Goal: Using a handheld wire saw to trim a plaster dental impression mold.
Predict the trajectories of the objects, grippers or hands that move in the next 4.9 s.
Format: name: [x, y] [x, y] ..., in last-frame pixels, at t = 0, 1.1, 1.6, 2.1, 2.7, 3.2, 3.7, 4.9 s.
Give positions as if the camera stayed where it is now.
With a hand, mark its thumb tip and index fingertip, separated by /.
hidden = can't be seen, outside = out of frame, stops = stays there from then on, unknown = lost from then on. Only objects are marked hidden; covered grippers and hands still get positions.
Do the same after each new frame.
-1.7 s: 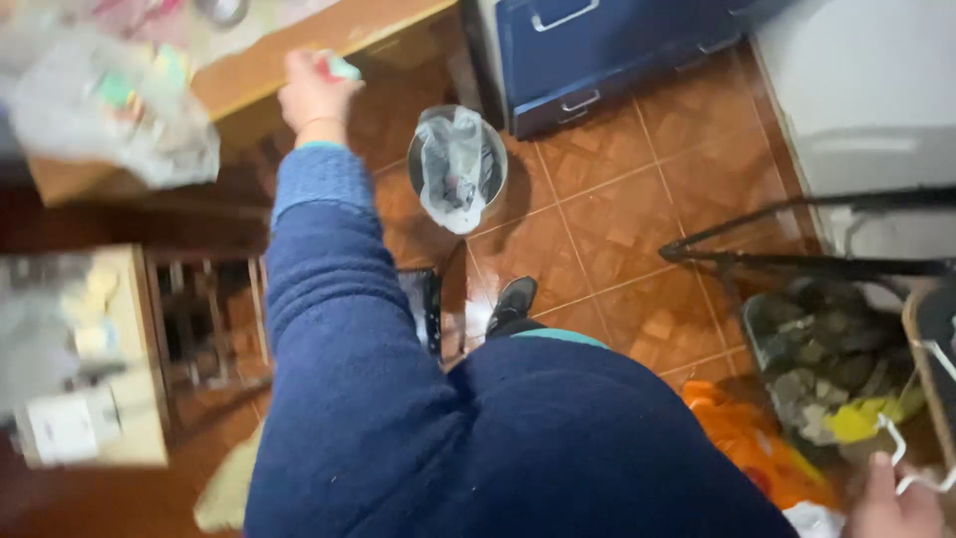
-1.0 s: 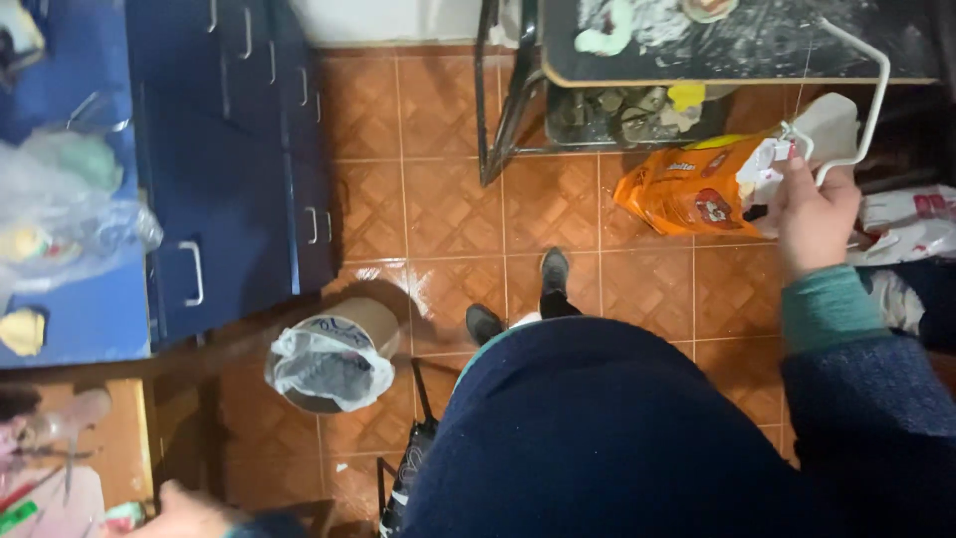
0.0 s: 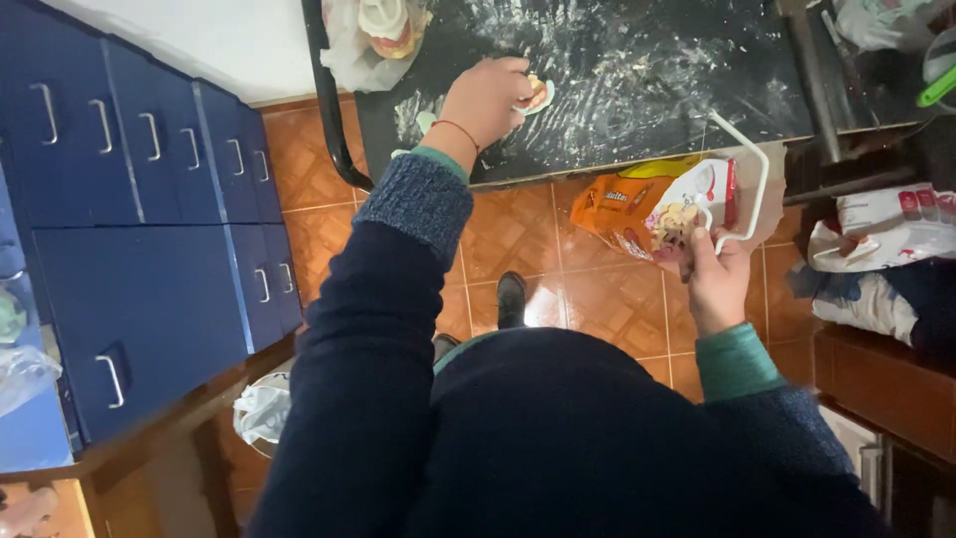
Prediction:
white-framed wire saw: [756, 214] [426, 169] [352, 226] [355, 220] [232, 240] [239, 238] [269, 285] [265, 332]
dental mold with yellow center and pink gums: [533, 94] [196, 496] outside hidden hidden outside stops
left hand: [515, 118]/[528, 93] [206, 495]/[208, 477] [102, 522]/outside unknown
right hand: [697, 228]/[689, 242] [422, 221]/[436, 233] [375, 271]/[389, 281] [361, 259]/[375, 268] [259, 284]/[271, 285] [265, 286]/[261, 286] [277, 330]/[274, 328] [277, 363]/[277, 363]

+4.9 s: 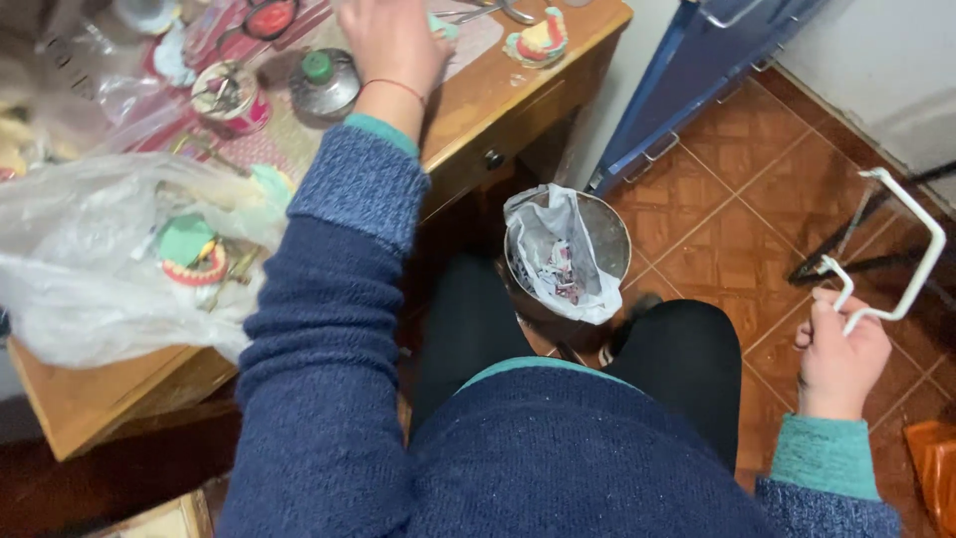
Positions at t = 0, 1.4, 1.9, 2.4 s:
white-framed wire saw: [914, 284] [676, 102] [675, 109] [664, 103]
dental mold with red palate and green base: [441, 27] [464, 8] stops
dental mold with yellow center and pink gums: [538, 39] [568, 51] [573, 57] [573, 59]
left hand: [444, 33]/[415, 0] [567, 83]/[573, 48] [575, 79]/[579, 48] [572, 75]/[578, 47]
right hand: [823, 302]/[819, 301] [647, 134]/[638, 118] [647, 133]/[641, 118] [637, 124]/[633, 101]

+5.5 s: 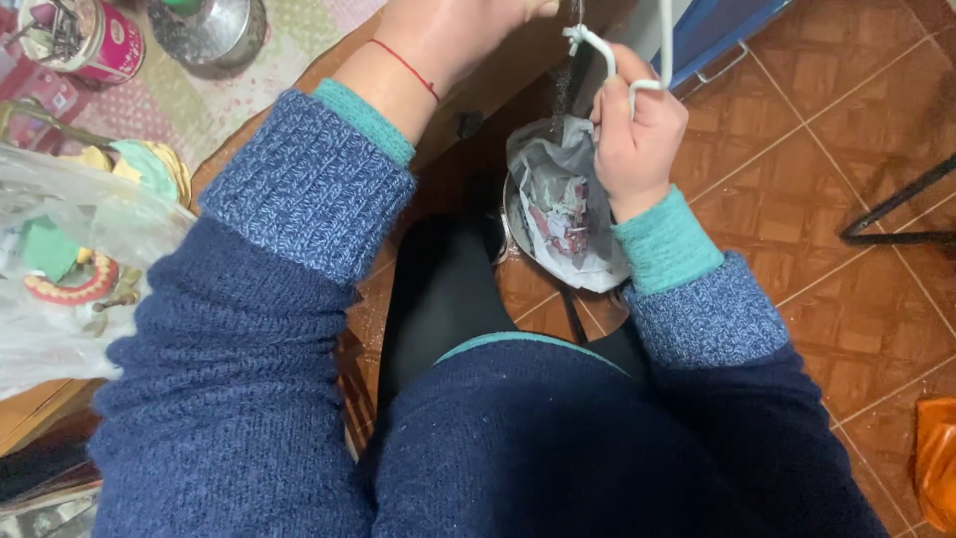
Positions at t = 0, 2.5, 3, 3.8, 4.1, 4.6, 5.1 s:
white-framed wire saw: [666, 63] [648, 73] [648, 56] [674, 64] [752, 48] [673, 57] [681, 53]
right hand: [614, 83]/[602, 52] [583, 104]/[575, 69] [581, 90]/[569, 61] [616, 97]/[606, 68] [669, 70]/[663, 40] [625, 94]/[611, 88] [626, 82]/[604, 77]

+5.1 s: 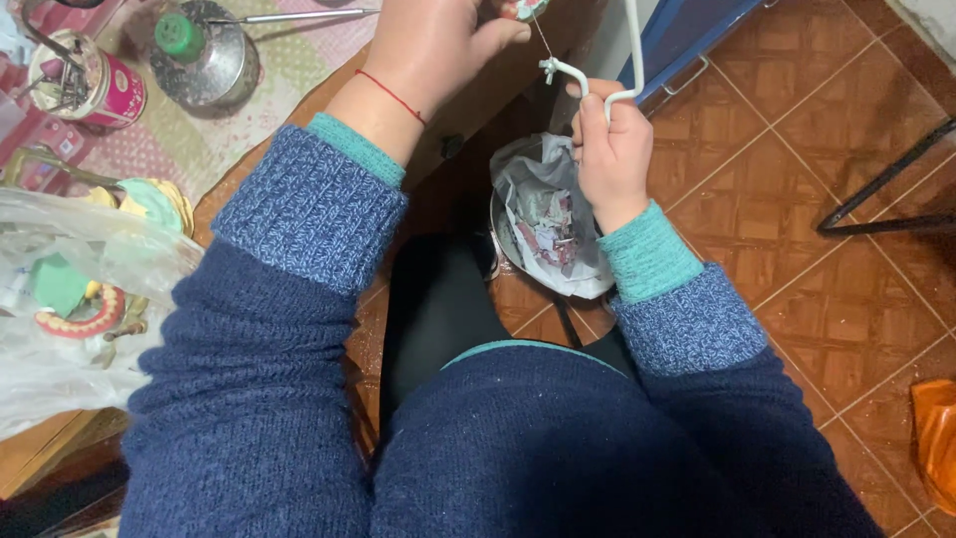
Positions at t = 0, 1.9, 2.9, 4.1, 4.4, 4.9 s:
white-framed wire saw: [638, 67] [644, 45] [647, 56] [644, 39] [649, 54] [644, 40]
right hand: [589, 97]/[569, 93] [595, 75]/[577, 53] [599, 89]/[580, 65] [598, 75]/[577, 48] [602, 85]/[582, 59] [599, 78]/[579, 50]

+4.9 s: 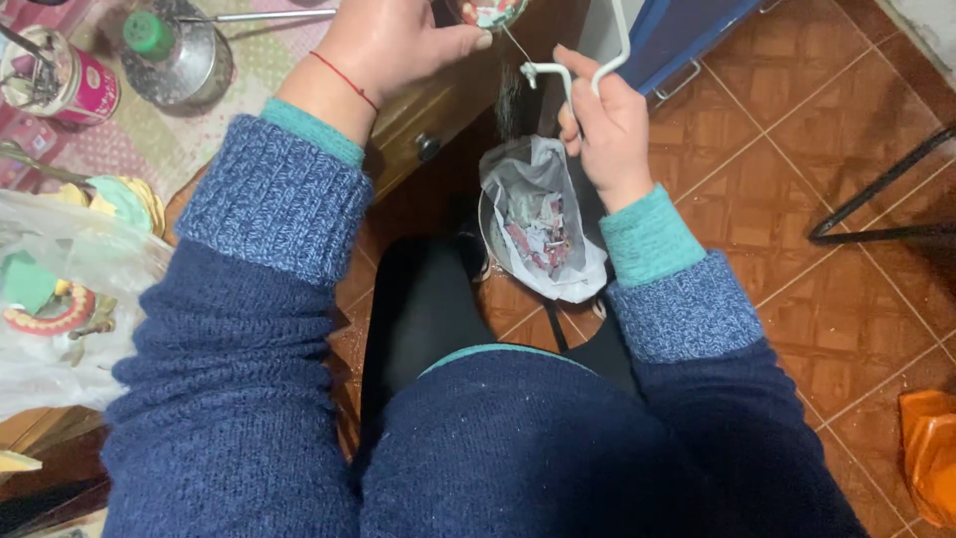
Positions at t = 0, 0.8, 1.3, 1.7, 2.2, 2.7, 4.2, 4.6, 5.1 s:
white-framed wire saw: [624, 45] [627, 47] [626, 42] [626, 39] [625, 55] [618, 50] [620, 37] [616, 45] [610, 27]
left hand: [484, 42]/[470, 7] [482, 42]/[463, 10] [478, 36]/[462, 14] [473, 40]/[457, 6] [473, 38]/outside [466, 41]/outside stops

